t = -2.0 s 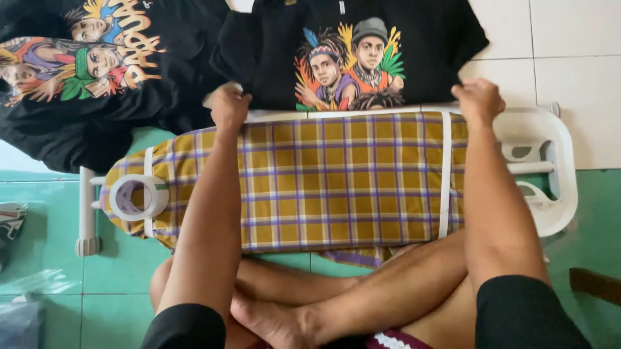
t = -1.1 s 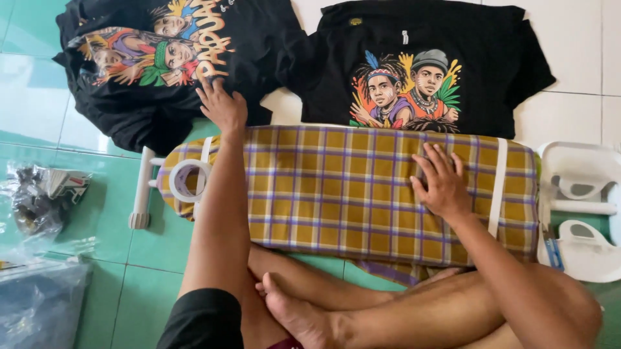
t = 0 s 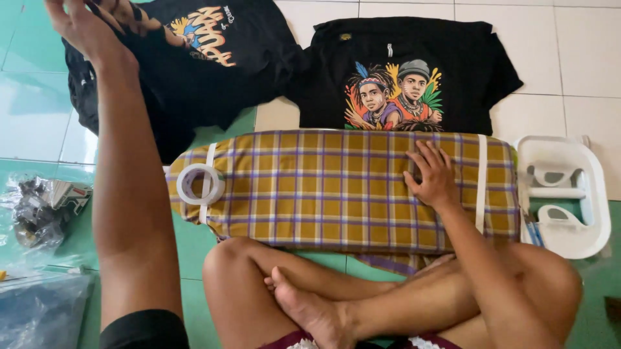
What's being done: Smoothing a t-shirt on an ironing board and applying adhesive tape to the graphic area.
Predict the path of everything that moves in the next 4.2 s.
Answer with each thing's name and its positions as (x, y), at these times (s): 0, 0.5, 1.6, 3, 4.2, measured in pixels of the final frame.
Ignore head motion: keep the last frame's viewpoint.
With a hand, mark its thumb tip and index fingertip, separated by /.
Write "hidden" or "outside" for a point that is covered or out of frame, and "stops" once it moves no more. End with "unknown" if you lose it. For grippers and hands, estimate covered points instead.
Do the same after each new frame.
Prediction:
black printed t-shirt: (184, 48) hidden (419, 213) (388, 211) (404, 318)
right hand: (404, 170)/(408, 152) (418, 171)/(414, 161) (418, 185)/(430, 165) (395, 187)/(388, 168) outside/(542, 344)

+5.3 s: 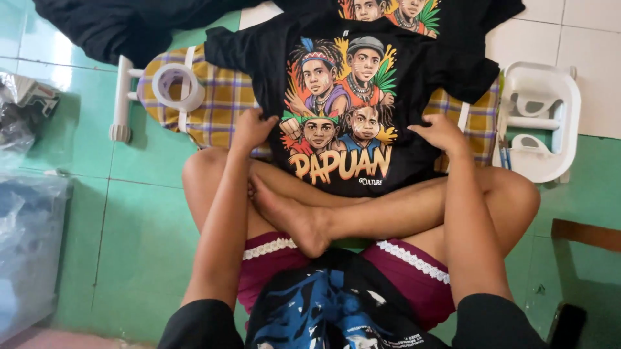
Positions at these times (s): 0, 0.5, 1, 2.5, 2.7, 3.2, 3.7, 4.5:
black printed t-shirt: (342, 105) (347, 113) (346, 110) (354, 126) (345, 124) (378, 91) outside (346, 100)
left hand: (278, 119)/(267, 124) (264, 115)/(263, 120) (266, 109)/(266, 115) (220, 116)/(219, 109) (210, 99)/(202, 80) (161, 51)/(148, 37) unknown
right hand: (408, 127)/(420, 125) (421, 122)/(431, 120) (425, 118)/(430, 119) (529, 124)/(535, 127) (495, 125)/(513, 86) outside outside/(586, 4) (435, 153)/(446, 148)

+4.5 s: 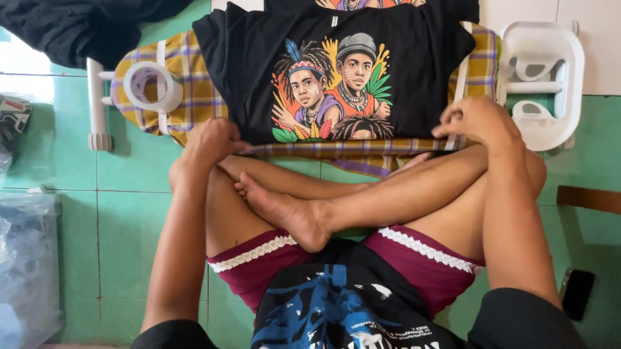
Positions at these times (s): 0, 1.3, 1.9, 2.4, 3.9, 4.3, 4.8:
black printed t-shirt: (332, 85) (331, 86) (321, 81) (323, 82) (320, 101) (321, 94) (326, 98)
left hand: (248, 146)/(237, 139) (293, 138)/(263, 69) (301, 78)/(295, 52) (297, 71)/(278, 42) (290, 101)/(272, 59) (304, 101)/(290, 64) (304, 102)/(290, 65)
right hand: (432, 133)/(443, 126) (366, 140)/(367, 77) (308, 84)/(315, 49) (316, 77)/(337, 36) (348, 103)/(359, 66) (311, 129)/(329, 97) (313, 132)/(329, 98)

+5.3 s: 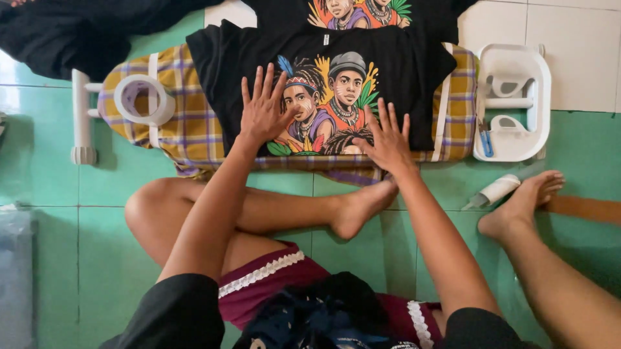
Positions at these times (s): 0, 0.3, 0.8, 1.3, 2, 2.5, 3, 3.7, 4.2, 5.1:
roll of clear tape: (144, 100) (144, 100) (144, 100) (144, 100) (144, 100) (144, 100) (144, 100) (153, 93) (289, 120) (296, 54)
left hand: (300, 110)/(285, 75) (290, 108)/(280, 86) (300, 75)/(281, 44) (297, 77)/(280, 44) (295, 71)/(266, 39) (292, 77)/(263, 42) (282, 77)/(266, 47) (182, 108)/(166, 102) (286, 127)/(261, 92) (302, 79)/(299, 86)
right hand: (353, 141)/(366, 108) (382, 120)/(403, 89) (355, 68)/(373, 37) (422, 61)/(450, 41) (500, 105)/(500, 96) (476, 76)/(507, 62) (472, 98)/(488, 108) (343, 127)/(351, 99) (310, 117)/(308, 96) (294, 63)/(305, 49)

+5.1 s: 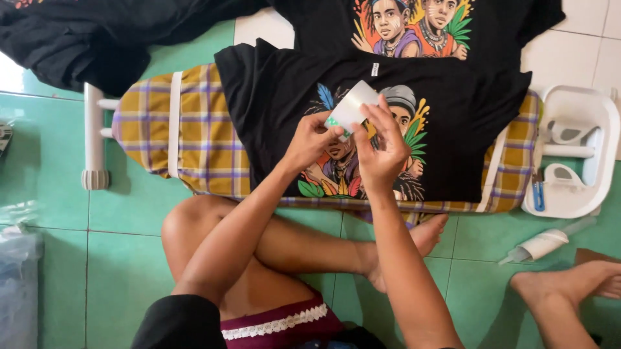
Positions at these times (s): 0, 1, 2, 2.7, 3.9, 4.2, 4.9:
left hand: (350, 128)/(344, 130) (345, 133)/(333, 118) (346, 136)/(339, 116) (347, 135)/(339, 114) (346, 138)/(341, 118) stops
right hand: (352, 122)/(367, 107) (347, 135)/(361, 117) (360, 132)/(359, 132) (359, 131)/(359, 129) (360, 134)/(358, 129) stops

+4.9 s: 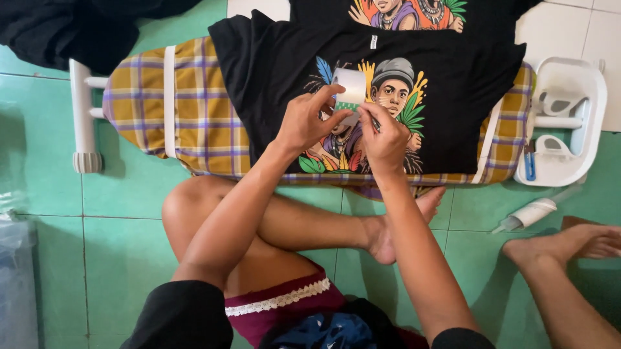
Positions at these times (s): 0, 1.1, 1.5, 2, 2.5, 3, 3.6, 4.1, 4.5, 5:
roll of clear tape: (348, 90) (349, 96) (349, 104) (347, 102) (347, 120) (344, 118) (343, 120) (348, 114) (349, 108) (347, 104)
left hand: (348, 112)/(344, 90) (352, 115)/(348, 94) (355, 113)/(349, 96) (354, 121)/(349, 86) (359, 123)/(359, 102) (355, 121)/(358, 90) (359, 126)/(353, 77) (362, 124)/(337, 102) (361, 118)/(363, 90) (354, 102)/(356, 84)
right hand: (359, 109)/(361, 105) (370, 101)/(369, 110) (370, 103)/(377, 95) (366, 99)/(369, 101) (360, 102)/(361, 104) (360, 107)/(361, 104) (352, 105)/(351, 105) (360, 95)/(357, 94) (363, 75)/(367, 62) (384, 87)/(393, 59)

